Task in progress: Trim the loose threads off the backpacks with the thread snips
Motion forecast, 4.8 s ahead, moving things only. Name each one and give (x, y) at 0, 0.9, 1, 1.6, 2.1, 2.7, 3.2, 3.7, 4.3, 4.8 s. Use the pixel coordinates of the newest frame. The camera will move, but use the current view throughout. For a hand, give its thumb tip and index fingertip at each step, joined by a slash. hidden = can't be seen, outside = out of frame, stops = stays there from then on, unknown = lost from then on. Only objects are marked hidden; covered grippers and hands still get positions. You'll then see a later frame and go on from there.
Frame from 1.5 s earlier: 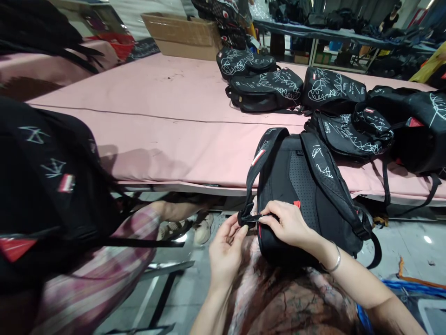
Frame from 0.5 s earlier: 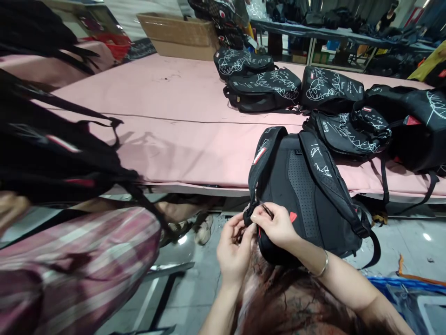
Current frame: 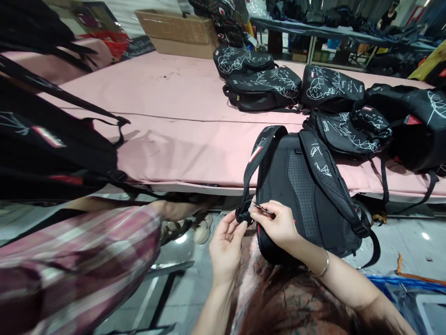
thread snips with red ribbon: (263, 210) (253, 236) (251, 237) (252, 222) (255, 239) (263, 215) (263, 213) (271, 210) (303, 193) (292, 210)
left hand: (246, 222)/(238, 212) (237, 211)/(237, 215) (237, 210)/(238, 213) (244, 208)/(241, 214) (246, 209)/(243, 216) (245, 211)/(247, 209) (240, 208)/(242, 208) (236, 214)/(239, 214) (234, 229)/(227, 215) (253, 232)/(247, 245)
right hand: (253, 213)/(252, 216) (260, 232)/(245, 229) (259, 234)/(244, 232) (262, 216)/(248, 214) (254, 224)/(247, 231) (264, 215)/(265, 213) (265, 212)/(264, 213) (264, 218)/(266, 209) (288, 202)/(290, 205) (280, 216)/(282, 221)

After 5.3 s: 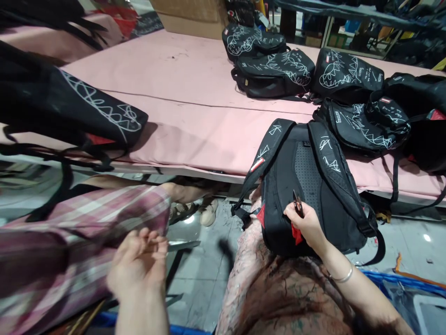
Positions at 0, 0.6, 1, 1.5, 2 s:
black backpack with white scribbles: (311, 190) (310, 189) (310, 190) (302, 193) (295, 196)
thread snips with red ribbon: (298, 203) (259, 207) (274, 212) (272, 215) (258, 224)
left hand: (145, 234)/(139, 240) (260, 228)/(257, 220) (268, 227)/(271, 221) (265, 226)/(268, 226) (261, 228)/(264, 230)
right hand: (286, 209)/(288, 215) (262, 214)/(263, 206) (273, 217)/(274, 216) (270, 219)/(271, 217) (262, 231)/(266, 227)

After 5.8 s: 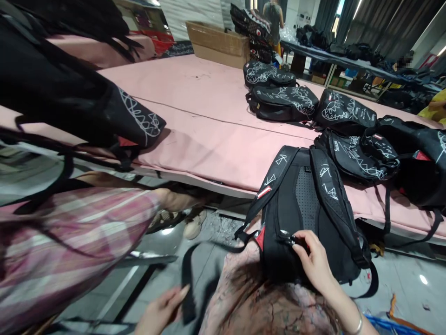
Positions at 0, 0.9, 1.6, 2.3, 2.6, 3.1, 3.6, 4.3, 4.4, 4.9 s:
black backpack with white scribbles: (307, 214) (309, 212) (310, 211) (313, 212) (311, 213) (311, 213) (305, 223) (302, 214) stops
thread snips with red ribbon: (292, 239) (266, 258) (275, 271) (279, 238) (274, 246) (295, 234) (302, 219) (297, 208) (297, 208) (295, 206)
left hand: (194, 286)/(183, 307) (251, 261)/(254, 264) (261, 261)/(264, 268) (260, 252)/(255, 243) (259, 254)/(254, 246) (198, 249)/(215, 269) (274, 204)/(276, 200) (277, 206)/(280, 200) stops
right hand: (297, 245)/(294, 240) (271, 258)/(267, 260) (273, 266)/(265, 267) (281, 241)/(278, 238) (276, 249)/(272, 244) (289, 237)/(288, 233) (295, 219)/(295, 215) (295, 210)/(295, 211) stops

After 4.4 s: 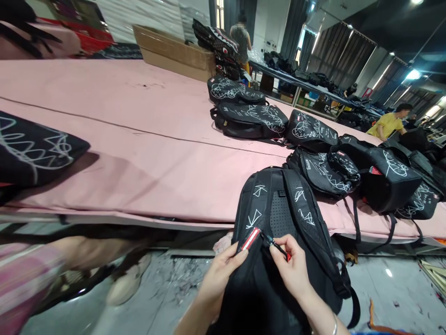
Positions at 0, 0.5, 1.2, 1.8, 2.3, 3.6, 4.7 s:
black backpack with white scribbles: (280, 249) (279, 247) (276, 244) (272, 247) (271, 246) (268, 252) (269, 254)
thread snips with red ribbon: (275, 244) (272, 242) (271, 237) (263, 217) (258, 218) (244, 231) (244, 231)
left hand: (250, 249)/(255, 238) (250, 251)/(256, 239) (247, 252)/(253, 241) (226, 259)/(236, 236) (225, 260)/(237, 238) (233, 258)/(245, 239) (236, 260)/(247, 240)
right hand: (273, 249)/(273, 249) (270, 247)/(270, 247) (267, 241)/(268, 239) (260, 223)/(260, 220) (256, 224)/(256, 222) (241, 239)/(241, 233) (240, 241)/(240, 236)

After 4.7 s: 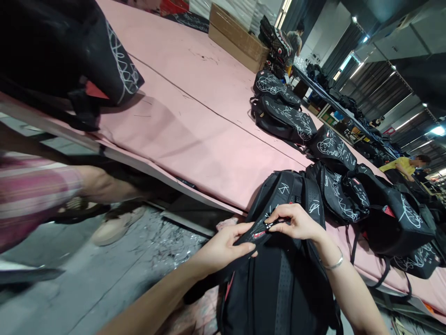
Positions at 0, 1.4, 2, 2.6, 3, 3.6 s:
black backpack with white scribbles: (282, 255) (285, 252) (286, 256) (296, 258) (300, 258) (301, 259)
thread snips with red ribbon: (272, 224) (277, 220) (283, 224) (296, 238) (298, 241) (298, 242)
left hand: (262, 249)/(270, 234) (260, 243)/(265, 231) (273, 241)/(274, 226) (290, 245)/(288, 229) (299, 245)/(295, 230) (302, 249)/(297, 229)
right hand: (267, 233)/(266, 228) (276, 223)/(271, 218) (285, 226)/(280, 222) (304, 242)/(298, 231) (309, 249)/(303, 239) (308, 250)/(302, 239)

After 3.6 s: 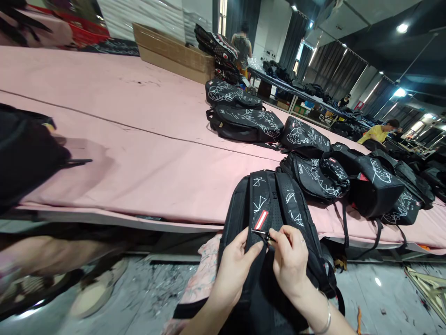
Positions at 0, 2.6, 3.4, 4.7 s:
black backpack with white scribbles: (270, 251) (251, 225) (239, 227) (272, 223)
thread snips with red ribbon: (267, 236) hidden (306, 248) (310, 245)
left hand: (267, 241)/(265, 224) (242, 192)/(244, 180) (290, 230)/(289, 231) (307, 239)/(302, 248)
right hand: (279, 240)/(270, 232) outside/(235, 320) (304, 250)/(304, 246) (308, 243)/(306, 241)

